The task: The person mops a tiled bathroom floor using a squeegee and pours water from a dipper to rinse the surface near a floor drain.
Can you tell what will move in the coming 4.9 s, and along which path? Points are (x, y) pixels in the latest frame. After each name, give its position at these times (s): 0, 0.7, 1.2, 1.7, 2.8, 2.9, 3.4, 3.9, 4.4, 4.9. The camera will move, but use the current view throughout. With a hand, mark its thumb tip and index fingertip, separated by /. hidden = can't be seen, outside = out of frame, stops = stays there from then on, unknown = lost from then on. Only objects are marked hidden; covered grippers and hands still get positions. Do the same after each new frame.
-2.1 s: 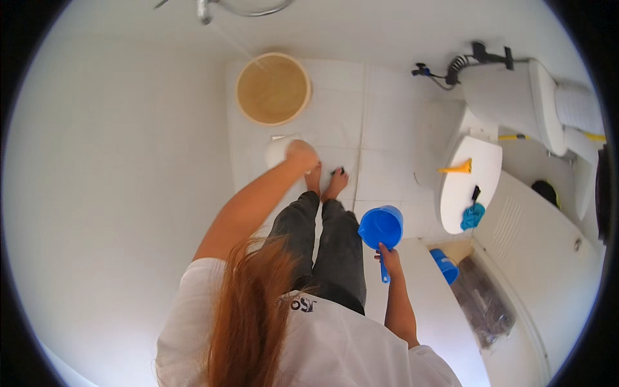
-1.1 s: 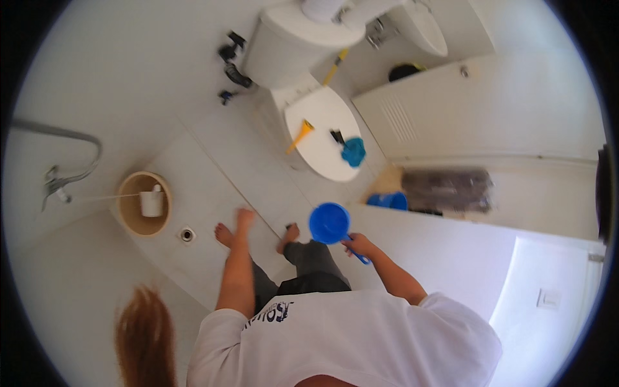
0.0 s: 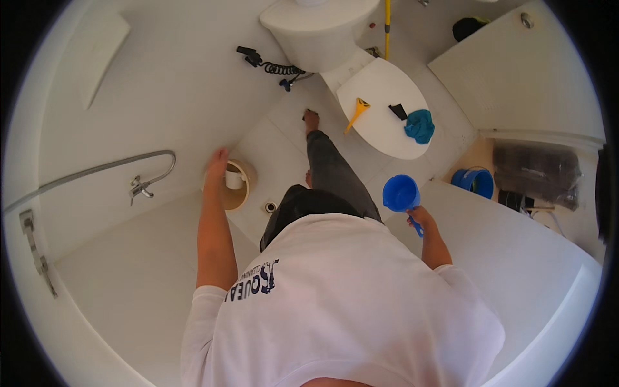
blue plastic dipper: (401, 194) (407, 181) (407, 203) (412, 191) (417, 203) (421, 202) (461, 192) (493, 163) (511, 162) (512, 153)
left hand: (226, 157)/(226, 159) (217, 248)/(218, 254) (218, 242)/(217, 239) (219, 212)/(221, 214) (244, 119)/(244, 116) (266, 99)/(266, 96) (278, 223)/(276, 226) (285, 188)/(285, 193) (394, 78)/(390, 80) (311, 141)/(310, 147)
right hand: (406, 209)/(408, 214) (412, 197)/(412, 203) (412, 219)/(413, 225) (416, 206)/(416, 212) (419, 217)/(419, 221) (424, 217)/(423, 221) (460, 209)/(456, 213) (492, 180)/(488, 183) (510, 181)/(505, 183) (513, 172)/(509, 175)

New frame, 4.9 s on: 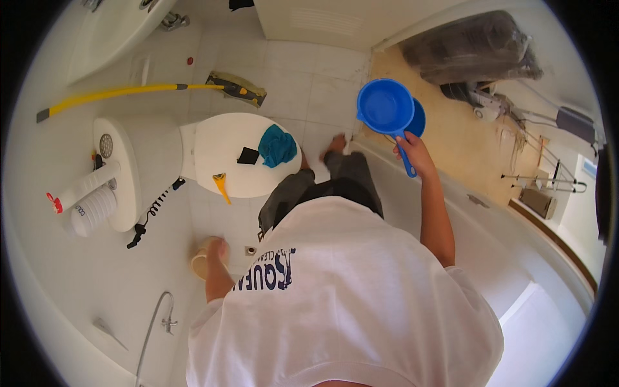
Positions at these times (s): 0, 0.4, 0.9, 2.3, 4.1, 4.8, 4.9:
blue plastic dipper: (386, 107) (397, 110) (443, 83) (474, 80) (460, 77) (463, 52) (463, 65)
left hand: (219, 232)/(223, 235) (244, 119)/(249, 115) (235, 177)/(236, 175) (316, 5)/(309, 10) (327, 9)/(321, 13) (244, 38)/(249, 40) (267, 22)/(267, 26)
right hand: (398, 135)/(396, 140) (406, 143)/(403, 147) (434, 94)/(426, 96) (460, 93)/(455, 93) (447, 89)/(442, 90) (455, 69)/(451, 71) (453, 80)/(448, 82)

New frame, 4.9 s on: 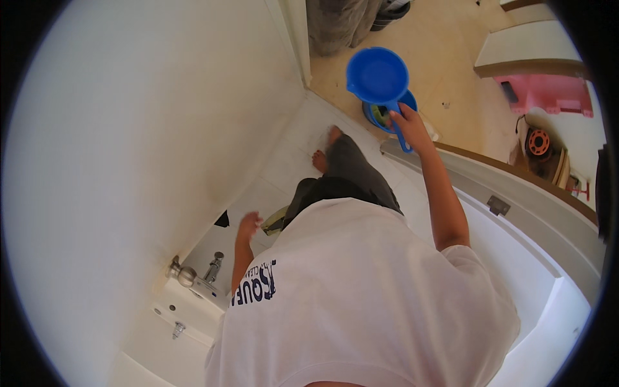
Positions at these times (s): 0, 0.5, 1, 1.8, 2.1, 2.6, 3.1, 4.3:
blue plastic dipper: (378, 76) (378, 89) (399, 113) (394, 137) (389, 136) (386, 140) (380, 143) (387, 138)
left hand: (258, 215)/(260, 212) (222, 237)/(221, 242) (192, 233)/(191, 234) (244, 212)/(244, 217) (242, 214)/(242, 218) (240, 206)/(239, 212) (242, 200)/(242, 205) (241, 202)/(241, 207)
right hand: (392, 111)/(390, 111) (398, 124)/(395, 124) (403, 143)/(401, 143) (390, 167)/(386, 168) (384, 169)/(381, 169) (381, 174)/(379, 171) (376, 177)/(373, 174) (384, 172)/(381, 171)

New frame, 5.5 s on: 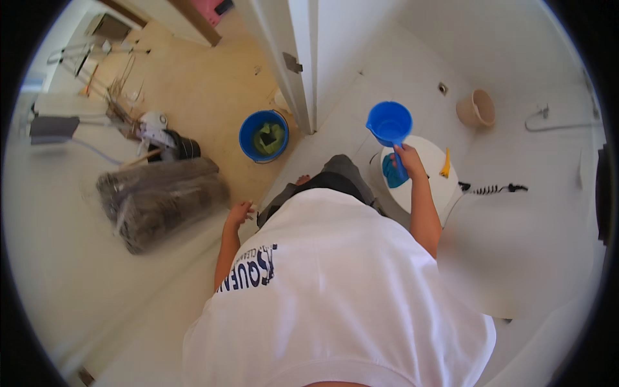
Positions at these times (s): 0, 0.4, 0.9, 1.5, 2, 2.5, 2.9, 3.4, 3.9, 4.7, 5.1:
blue plastic dipper: (390, 124) (398, 197) (397, 174) (371, 151) (306, 177) (252, 195) (233, 190) (241, 180) (262, 162) (271, 133) (288, 136)
yellow-handled squeegee mop: hidden (413, 235) (413, 235) (413, 235) (453, 270) (438, 224) (339, 163) (349, 119) (404, 96) (370, 117) (396, 182)
left hand: (251, 201)/(251, 205) (255, 151)/(251, 158) (260, 161)/(257, 166) (369, 166)/(369, 177) (295, 200)/(293, 198) (257, 214)/(257, 214) (241, 208)/(243, 208) (251, 196)/(251, 199) (264, 183)/(263, 182) (273, 148)/(264, 137) (372, 184)/(381, 177)
right hand: (395, 147)/(393, 151) (396, 216)/(392, 218) (391, 197)/(387, 198) (357, 188)/(365, 178) (478, 281)/(478, 289) (464, 203)/(457, 212) (384, 140)/(388, 156) (354, 111)/(361, 116) (429, 81)/(431, 88) (362, 152)/(366, 150) (406, 223)/(409, 224)

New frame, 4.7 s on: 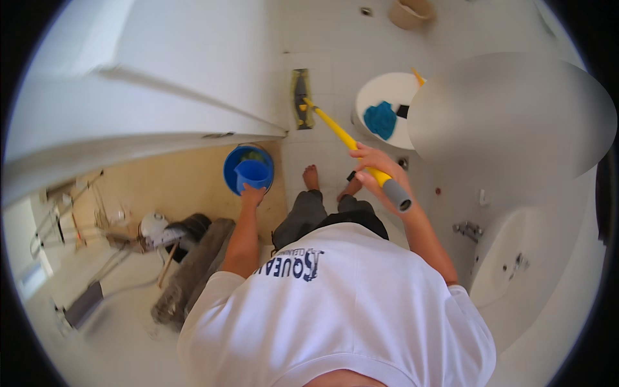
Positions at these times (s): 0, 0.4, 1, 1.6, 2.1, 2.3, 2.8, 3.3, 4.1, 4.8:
blue plastic dipper: (251, 175) (268, 169) stops
yellow-handled squeegee mop: (346, 138) (366, 170) (434, 247) (419, 224) (407, 252) (416, 259) (413, 255) (401, 264) (400, 252) (410, 220)
left hand: (264, 186)/(247, 181) (377, 171)/(381, 158) (454, 250)/(452, 243) (440, 223)/(442, 217) (425, 254)/(426, 249) (435, 262)/(435, 256) (435, 259)/(435, 254) (416, 262)/(418, 258) (417, 251)/(418, 247) (431, 229)/(430, 221)
right hand: (360, 175)/(362, 170) (443, 236)/(444, 227) (495, 315)/(494, 303) (456, 263)/(457, 263) (459, 310)/(458, 310) (455, 313)/(456, 313) (443, 292)/(446, 293) (444, 312)/(440, 311) (457, 327)/(456, 324) (449, 272)/(449, 272)

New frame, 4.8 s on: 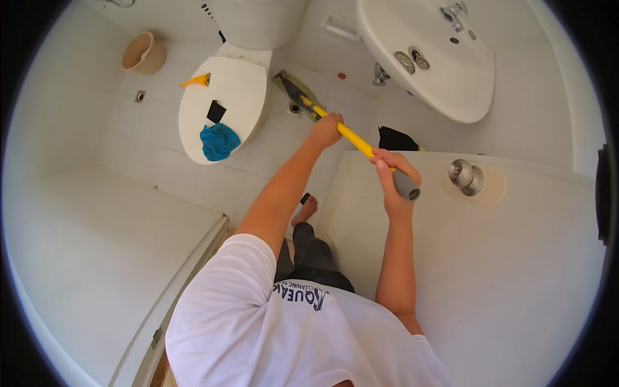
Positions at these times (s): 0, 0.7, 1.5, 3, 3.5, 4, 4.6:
yellow-handled squeegee mop: (348, 134) (321, 210) (266, 226) (126, 177) (122, 187) (121, 177) (119, 178)
left hand: (348, 128)/(339, 125) (318, 203)/(312, 201) (271, 211)/(269, 206) (91, 174)/(101, 180) (82, 191)/(92, 199) (85, 171)/(95, 181) (82, 173)/(92, 181)
right hand: (380, 163)/(380, 162) (375, 235)/(372, 232) (304, 281)/(313, 279) (336, 138)/(339, 141) (339, 144)/(340, 146) (349, 161)/(350, 166) (344, 156)/(345, 160)

